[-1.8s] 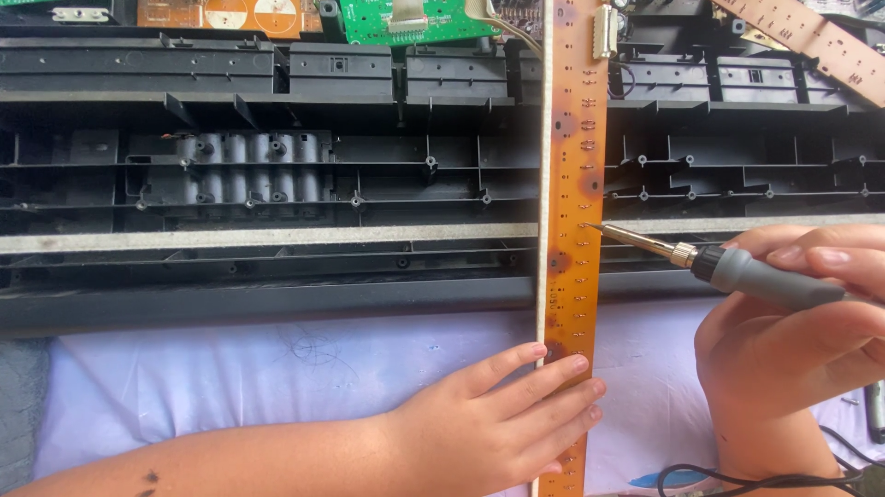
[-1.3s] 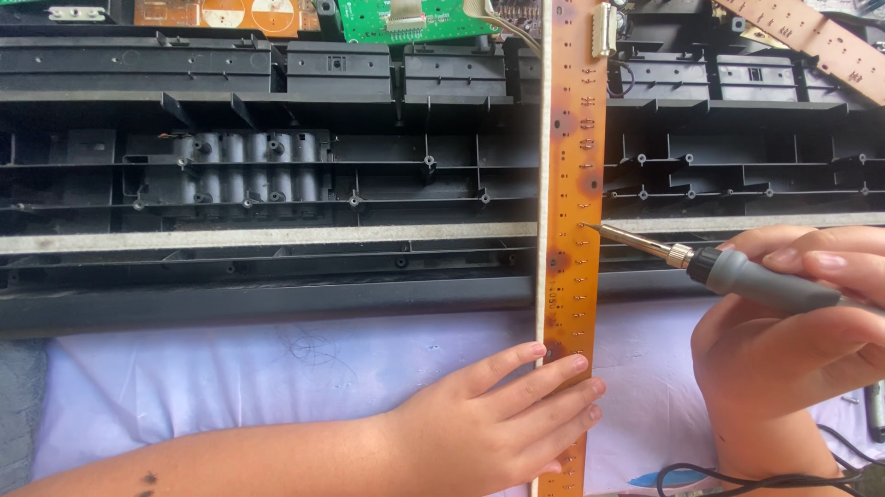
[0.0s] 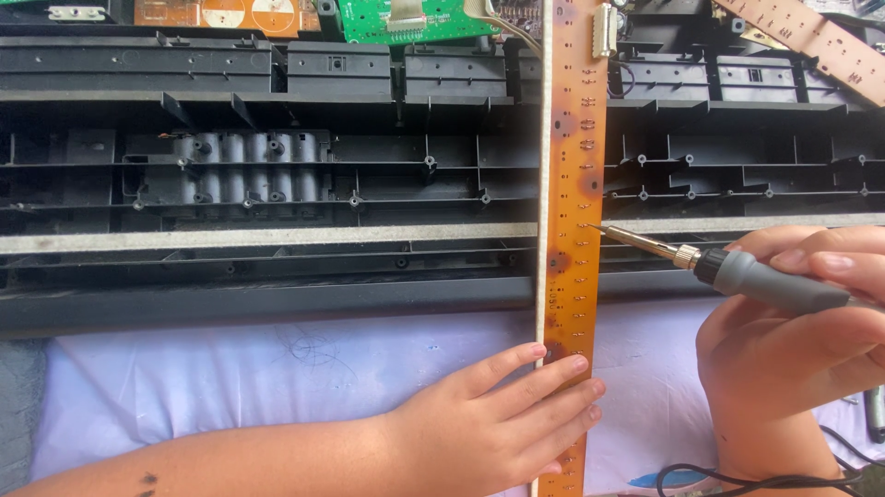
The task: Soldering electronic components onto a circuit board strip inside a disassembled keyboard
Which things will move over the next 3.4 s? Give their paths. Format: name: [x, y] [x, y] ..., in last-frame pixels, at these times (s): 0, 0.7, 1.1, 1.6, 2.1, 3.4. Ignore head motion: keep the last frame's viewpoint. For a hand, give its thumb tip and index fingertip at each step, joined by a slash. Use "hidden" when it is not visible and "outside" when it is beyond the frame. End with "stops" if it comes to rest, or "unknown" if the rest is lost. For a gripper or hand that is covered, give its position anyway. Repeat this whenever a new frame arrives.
right hand: [878, 342]/[827, 267] [855, 326]/[806, 261] [860, 329]/[810, 259] [862, 329]/[817, 261] [863, 340]/[823, 269] [868, 330]/[817, 264]

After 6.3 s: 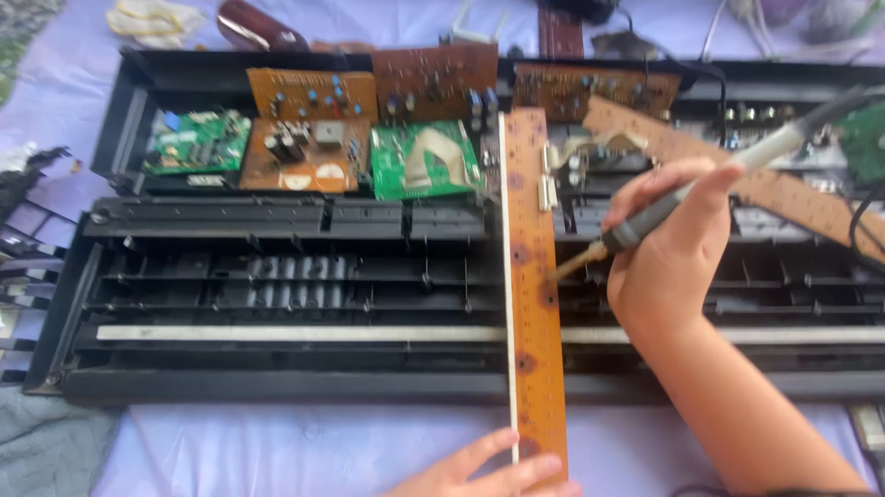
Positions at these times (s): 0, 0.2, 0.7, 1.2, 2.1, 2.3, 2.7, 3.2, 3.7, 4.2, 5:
grey soldering iron: [671, 206] [657, 216] [656, 212] [656, 210] [669, 206] [663, 208] [663, 208] [658, 210] [655, 212] stops
left hand: outside/[572, 493] outside outside stops
right hand: [737, 176]/[656, 194] [733, 183]/[662, 188] [734, 179]/[662, 190] [731, 172]/[663, 188] [749, 171]/[676, 179] [738, 176]/[670, 181] [736, 179]/[669, 179] [734, 183]/[663, 180] [732, 189]/[664, 176] [729, 186]/[664, 175] [719, 199]/[662, 172]

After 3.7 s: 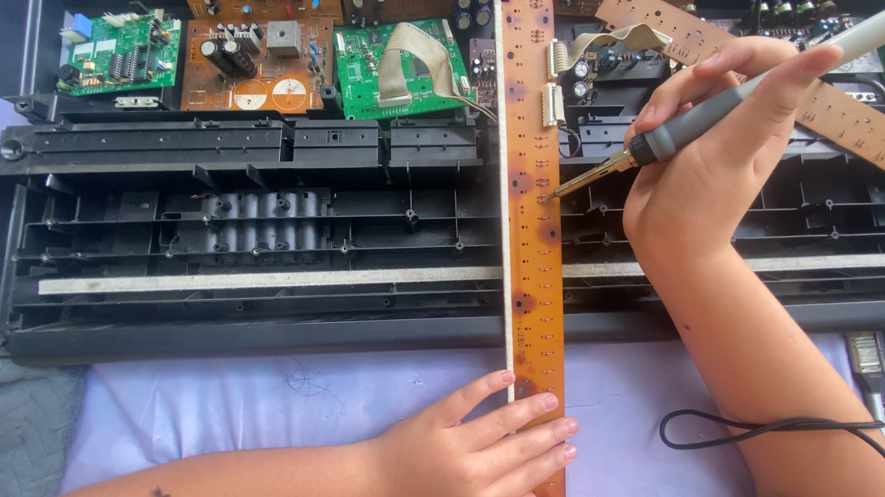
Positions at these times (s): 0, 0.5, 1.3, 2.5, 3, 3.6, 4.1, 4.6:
grey soldering iron: [700, 119] [702, 117] [695, 122] [695, 120] [693, 121] [667, 146] [664, 160] [667, 156]
right hand: [827, 76]/[711, 72] [823, 72]/[711, 71] [809, 90]/[710, 66] [813, 82]/[716, 69] [811, 82]/[712, 68] [764, 121]/[682, 84] [755, 162]/[682, 104] [758, 155]/[689, 102]

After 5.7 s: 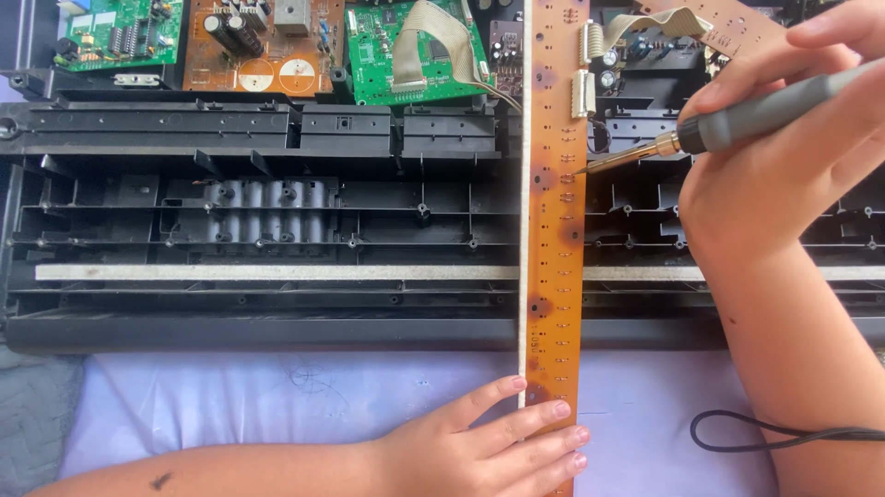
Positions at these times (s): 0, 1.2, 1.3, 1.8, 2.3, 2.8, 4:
right hand: outside/[791, 44] [884, 65]/[780, 40] outside/[786, 38] [884, 50]/[785, 30] outside/[800, 32] [880, 56]/[779, 34] [875, 55]/[781, 48]

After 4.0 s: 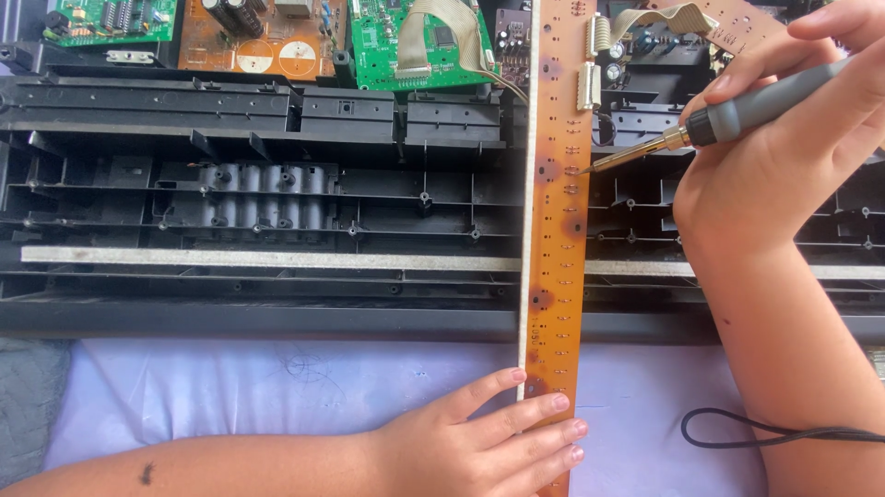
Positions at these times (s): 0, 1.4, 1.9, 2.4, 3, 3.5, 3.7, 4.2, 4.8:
grey soldering iron: [769, 101] [779, 86] [774, 83] [771, 82] [780, 83] [772, 81] [771, 81] [785, 81] [788, 82]
right hand: outside/[796, 42] outside/[815, 28] outside/[807, 28] outside/[807, 28] [882, 30]/[814, 26] [878, 35]/[806, 29] outside/[807, 24] [878, 36]/[819, 22] [880, 43]/[822, 18]

